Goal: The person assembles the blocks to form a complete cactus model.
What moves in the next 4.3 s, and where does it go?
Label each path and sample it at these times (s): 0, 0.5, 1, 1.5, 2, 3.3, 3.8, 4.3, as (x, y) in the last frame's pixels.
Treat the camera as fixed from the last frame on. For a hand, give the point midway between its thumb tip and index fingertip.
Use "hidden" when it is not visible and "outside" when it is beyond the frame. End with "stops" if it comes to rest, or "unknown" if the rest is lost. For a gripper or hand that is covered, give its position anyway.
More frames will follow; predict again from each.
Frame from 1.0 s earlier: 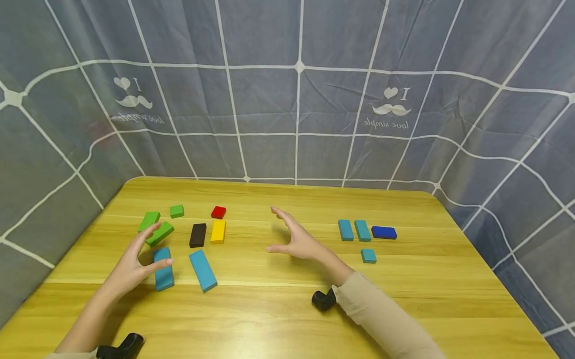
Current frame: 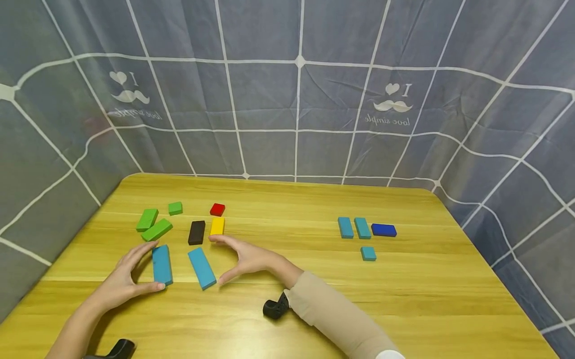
long light blue block: (202, 268) (202, 268) (202, 270) (217, 261) (259, 267) (291, 292) stops
long light blue block: (162, 265) (162, 265) (162, 265) (162, 265) (162, 264) (161, 263) (178, 249) (250, 232)
left hand: (157, 262) (158, 265) (159, 265) (158, 265) (158, 265) (159, 265) (176, 252) (247, 234)
right hand: (209, 259) (199, 265) (199, 269) (214, 263) (254, 267) (286, 294) stops

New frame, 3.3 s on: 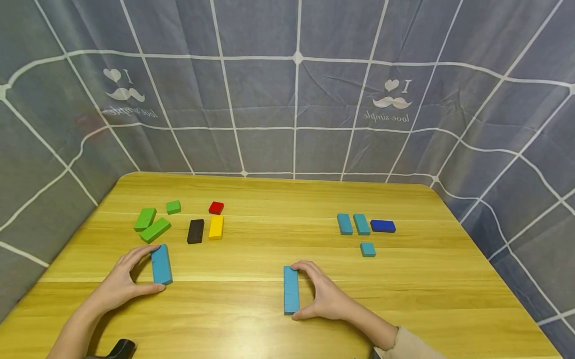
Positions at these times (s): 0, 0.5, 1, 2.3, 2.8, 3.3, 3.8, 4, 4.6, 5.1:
long light blue block: (161, 264) (178, 251) (249, 232) (290, 240) (290, 241) (290, 246) stops
left hand: (158, 265) (175, 252) (247, 233) (289, 240) (286, 235) (287, 242) (287, 246) (287, 246) (287, 249) (286, 267)

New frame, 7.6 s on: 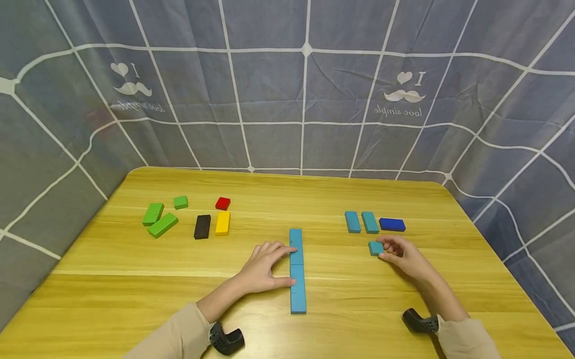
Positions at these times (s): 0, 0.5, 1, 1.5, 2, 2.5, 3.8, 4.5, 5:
small light blue square block: (376, 248) (337, 224) (306, 218) (297, 219) stops
right hand: (376, 248) (336, 225) (304, 219) (294, 221) (294, 219) (294, 221) (296, 219) (383, 207) (396, 224)

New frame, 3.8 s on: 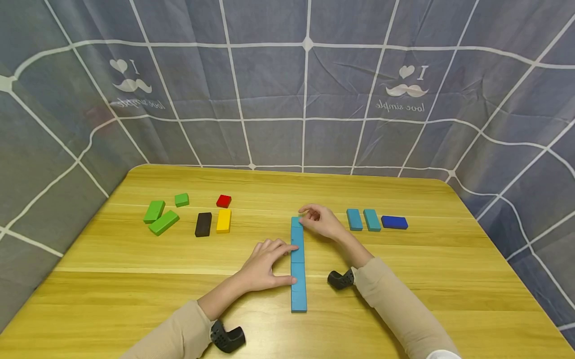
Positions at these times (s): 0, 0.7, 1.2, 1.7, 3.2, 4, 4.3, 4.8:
dark blue block: (394, 222) (394, 222) (394, 222) (392, 214) (317, 240) stops
right hand: (298, 217) (386, 204) (399, 221) (396, 216) (319, 242) (331, 226) (357, 211) (371, 218)

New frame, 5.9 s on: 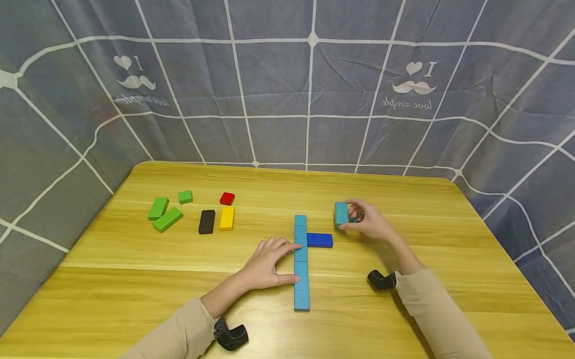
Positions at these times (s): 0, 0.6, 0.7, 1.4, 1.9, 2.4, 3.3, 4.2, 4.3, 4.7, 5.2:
medium light blue block: (341, 213) (330, 218) (329, 219) (328, 219) stops
medium light blue block: (356, 218) (356, 218) (356, 218) (356, 218) (356, 218) (356, 218) (356, 218) (357, 215) (354, 212) (336, 199) (325, 201)
right hand: (340, 214) (328, 218) (327, 219) (328, 215) (327, 219) (327, 219) (351, 205) (357, 215) (353, 211) (335, 199) (324, 201)

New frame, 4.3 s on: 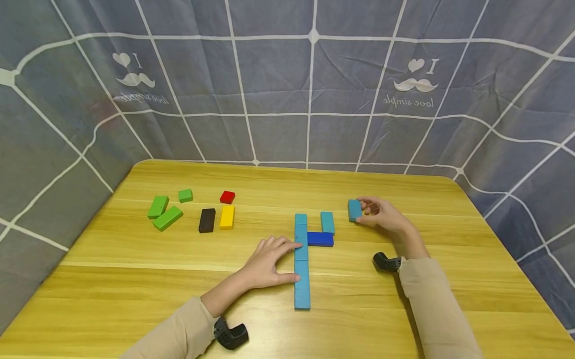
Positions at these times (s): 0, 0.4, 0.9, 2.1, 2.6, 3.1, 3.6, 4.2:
medium light blue block: (355, 210) (337, 198) (326, 200) stops
right hand: (354, 209) (335, 197) (325, 199) (326, 199) (327, 198) (324, 208) (325, 214) (326, 213)

